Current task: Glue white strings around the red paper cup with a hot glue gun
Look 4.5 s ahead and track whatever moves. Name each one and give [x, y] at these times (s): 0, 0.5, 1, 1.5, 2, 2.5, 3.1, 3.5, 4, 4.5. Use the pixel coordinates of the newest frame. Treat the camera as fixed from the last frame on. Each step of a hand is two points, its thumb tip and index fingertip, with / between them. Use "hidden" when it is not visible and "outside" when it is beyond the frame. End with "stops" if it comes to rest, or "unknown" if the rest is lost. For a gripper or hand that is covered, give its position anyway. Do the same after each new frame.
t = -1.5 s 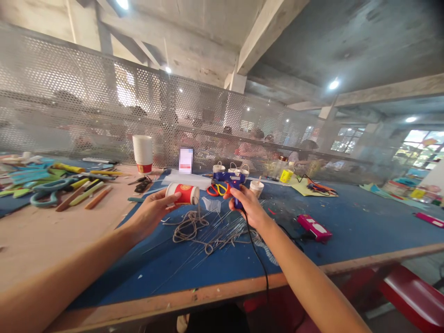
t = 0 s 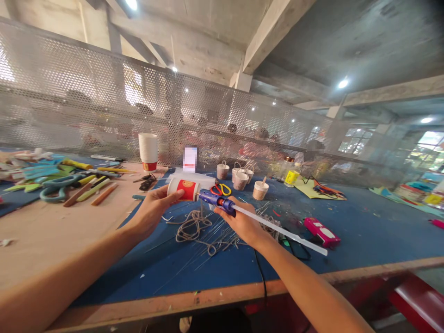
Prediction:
blue hot glue gun: [219, 201] [219, 201] [219, 201] [220, 200] [221, 198] [222, 197] [224, 196] [224, 195] [238, 181] [238, 189]
right hand: [216, 210]/[223, 208] [215, 210]/[224, 209] [217, 209]/[224, 209] [217, 207]/[225, 208] [218, 207]/[225, 207] [219, 206]/[227, 205] [221, 205]/[228, 204] [222, 203]/[229, 202] [235, 191]/[239, 192] [236, 191]/[236, 201]

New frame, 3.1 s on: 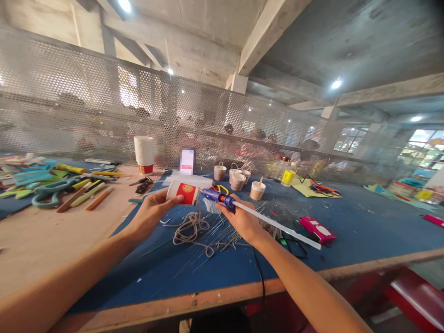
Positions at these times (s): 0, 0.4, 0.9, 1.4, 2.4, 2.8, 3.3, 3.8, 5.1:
red and white paper cup: [183, 192] [183, 192] [180, 191] [180, 191] [183, 194] [185, 194] [187, 195] [191, 203] [193, 205]
blue hot glue gun: [220, 197] [221, 196] [234, 182] [235, 189] [231, 196] stops
left hand: [185, 196]/[188, 193] [185, 197]/[188, 193] [184, 193]/[185, 191] [183, 194]/[183, 192] [186, 196]/[187, 195] [186, 197]/[189, 195] [188, 199]/[192, 197] [192, 204]/[195, 203] [193, 208]/[196, 209]
right hand: [218, 206]/[225, 205] [219, 205]/[226, 204] [232, 192]/[236, 193] [233, 191]/[234, 202] [229, 198]/[235, 206] [228, 193]/[231, 196] [203, 207]/[207, 209] [209, 201]/[211, 204] [210, 200]/[212, 203]

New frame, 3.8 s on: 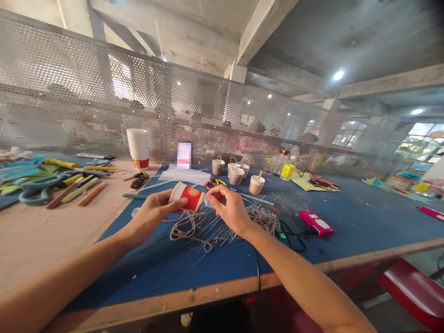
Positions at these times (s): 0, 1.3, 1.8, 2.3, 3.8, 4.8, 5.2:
red and white paper cup: [187, 198] [189, 200] [189, 200] [189, 202] [189, 198] [177, 192] [178, 191]
left hand: [189, 199]/[191, 198] [190, 203]/[192, 204] [190, 206]/[193, 205] [189, 207]/[195, 203] [188, 201]/[193, 197] [184, 194]/[183, 193] [184, 194]/[184, 192]
right hand: [206, 196]/[208, 199] [208, 195]/[210, 197] [208, 195]/[209, 198] [207, 197]/[211, 200] [205, 198]/[207, 196] [231, 189]/[234, 191] [227, 195]/[236, 203]

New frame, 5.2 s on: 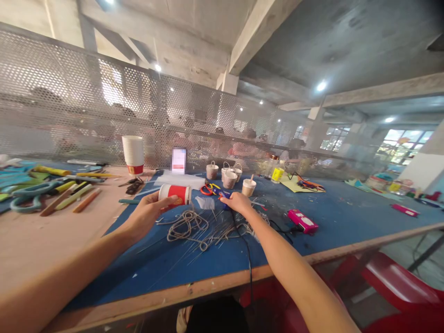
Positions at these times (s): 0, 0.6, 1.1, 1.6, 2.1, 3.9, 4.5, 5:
blue hot glue gun: [223, 194] [221, 174] [213, 182] [206, 195] stops
left hand: [181, 197]/[180, 196] [181, 197]/[181, 196] [176, 195]/[175, 195] [173, 191]/[175, 189] [174, 191]/[176, 189] [173, 191]/[174, 187] [175, 192]/[177, 190] [178, 191]/[179, 190]
right hand: [221, 198]/[230, 205] [221, 182]/[220, 187] [209, 192]/[208, 194] [201, 204]/[206, 203] [201, 204]/[207, 205] [201, 205]/[206, 204] [203, 203]/[211, 204] [204, 202]/[210, 202]

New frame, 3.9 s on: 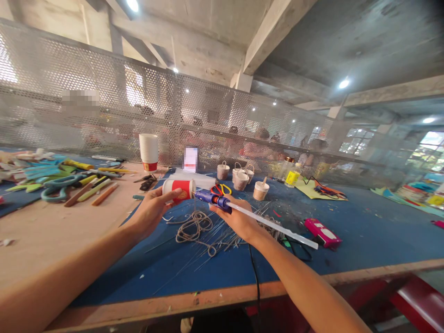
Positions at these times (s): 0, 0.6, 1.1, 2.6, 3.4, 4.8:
blue hot glue gun: [214, 199] [217, 198] [217, 197] [216, 198] [214, 199] [235, 192]
right hand: [211, 207]/[217, 206] [213, 205]/[221, 207] [214, 204]/[221, 204] [214, 205]/[221, 205] [213, 208]/[218, 205] [234, 193]/[238, 203]

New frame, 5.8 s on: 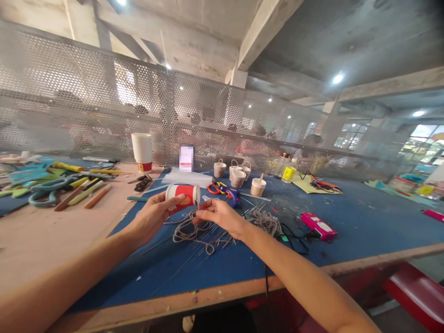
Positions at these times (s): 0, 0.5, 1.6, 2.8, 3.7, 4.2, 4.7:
red and white paper cup: [183, 195] [187, 200] [192, 204] stops
left hand: [186, 195]/[188, 196] [193, 201]/[194, 202] [195, 207]/[197, 210] stops
right hand: [195, 212]/[201, 210] [206, 200]/[208, 203] [207, 199]/[210, 201] stops

